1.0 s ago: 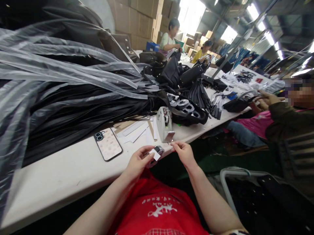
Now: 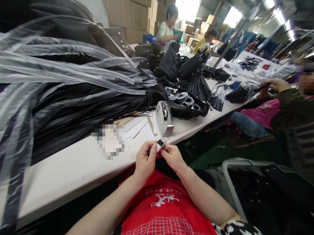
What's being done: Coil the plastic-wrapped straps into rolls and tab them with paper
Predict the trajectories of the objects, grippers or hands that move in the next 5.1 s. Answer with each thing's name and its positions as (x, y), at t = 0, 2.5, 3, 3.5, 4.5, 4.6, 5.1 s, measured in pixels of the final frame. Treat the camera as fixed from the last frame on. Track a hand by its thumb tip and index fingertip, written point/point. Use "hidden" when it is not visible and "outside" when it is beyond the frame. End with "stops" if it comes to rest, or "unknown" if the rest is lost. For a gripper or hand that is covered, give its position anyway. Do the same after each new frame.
plastic-wrapped black strap: hidden (45, 85) (165, 181) (180, 162) (155, 183) (159, 174) (161, 152)
left hand: (156, 146)/(158, 144) (47, 94)/(46, 91) (162, 190)/(157, 184) (159, 188)/(150, 180) (165, 175)/(160, 192) (158, 179)/(151, 192) (136, 128)/(132, 134)

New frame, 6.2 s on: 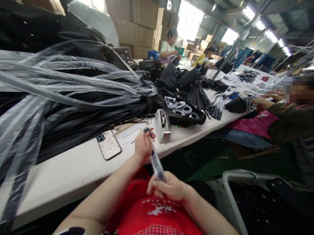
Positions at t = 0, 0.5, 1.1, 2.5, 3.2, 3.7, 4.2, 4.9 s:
plastic-wrapped black strap: (156, 160) (171, 147) (182, 154) (158, 131) (155, 151) (164, 148) (162, 149) (158, 166)
left hand: (151, 133)/(155, 133) (173, 136)/(176, 150) (174, 153)/(167, 162) (161, 128)/(161, 130) (158, 135)/(154, 152) (155, 133)/(160, 142) (158, 139)/(160, 141) (155, 153)/(159, 155)

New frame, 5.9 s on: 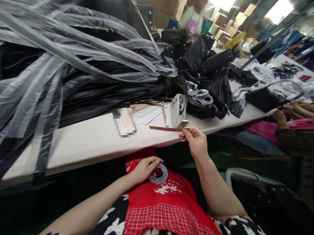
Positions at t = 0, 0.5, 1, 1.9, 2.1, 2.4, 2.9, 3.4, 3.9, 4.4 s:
plastic-wrapped black strap: (158, 174) (162, 174) (159, 173) (163, 171) (163, 172) (164, 173) (163, 174) (163, 173) (165, 174) (167, 175)
white paper strip: (168, 129) (171, 121) (169, 121) (175, 166) (175, 165) (172, 161) (167, 159) (167, 158) (171, 162) (171, 162)
left hand: (161, 161)/(163, 163) (165, 162)/(166, 164) (162, 160)/(164, 162) (167, 159)/(167, 162) (167, 160)/(167, 164) (171, 161)/(167, 167) (168, 162)/(165, 166) (165, 162)/(162, 168) (168, 164)/(165, 169) (168, 164)/(167, 167)
right hand: (184, 129)/(182, 131) (174, 128)/(176, 130) (175, 123)/(175, 121) (173, 171)/(173, 174) (173, 162)/(172, 162) (169, 156)/(169, 152) (166, 157)/(165, 162) (167, 157)/(166, 163) (171, 158)/(166, 160) (172, 156)/(168, 160)

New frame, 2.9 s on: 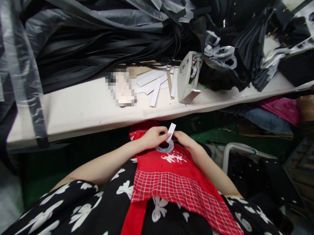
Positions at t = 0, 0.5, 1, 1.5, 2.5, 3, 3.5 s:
plastic-wrapped black strap: (165, 145) (165, 145) (167, 146) (169, 147) (166, 133) (173, 128) (180, 122)
white paper strip: (170, 133) (170, 131) (174, 135) (175, 136) (174, 126) (180, 124) (186, 122)
left hand: (170, 135)/(167, 139) (168, 135)/(164, 140) (171, 137)/(167, 141) (171, 137)/(169, 140) (172, 126)/(173, 123) unknown
right hand: (169, 130)/(167, 135) (170, 130)/(168, 136) (174, 131)/(169, 133) (176, 130)/(171, 133) (173, 140)/(169, 126) (194, 84)/(193, 87) (197, 100)/(196, 106)

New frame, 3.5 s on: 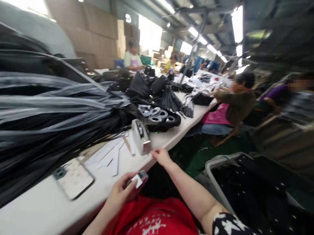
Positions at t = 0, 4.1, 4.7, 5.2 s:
plastic-wrapped black strap: hidden (179, 202) (146, 210) (130, 225)
left hand: (138, 182)/(138, 179) outside (138, 228)/outside (148, 205)/(146, 226)
right hand: (148, 151)/(151, 156) (212, 142)/(203, 150) (160, 188)/(164, 190) (141, 221)/(143, 211)

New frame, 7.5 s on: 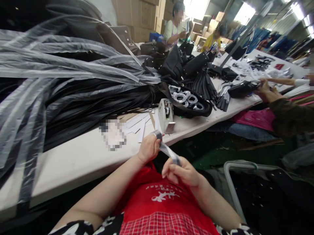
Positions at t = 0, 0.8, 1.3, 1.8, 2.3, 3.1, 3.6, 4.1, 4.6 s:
plastic-wrapped black strap: (166, 148) (167, 149) (175, 145) (157, 148) (164, 153) (166, 148) (160, 139) (166, 142) (165, 138)
left hand: (162, 139)/(164, 138) (166, 136)/(170, 147) (165, 150)/(163, 159) (155, 131)/(158, 131) (163, 139)/(165, 157) (166, 143)/(159, 157) (155, 125)/(160, 135) (160, 127)/(164, 132) (162, 132)/(163, 130)
right hand: (170, 162)/(163, 172) (161, 158)/(157, 159) (182, 142)/(180, 143) (158, 177)/(152, 182) (169, 158)/(165, 146) (173, 149)/(171, 151) (167, 139)/(159, 141) (168, 147)/(168, 143) (165, 146)/(165, 143)

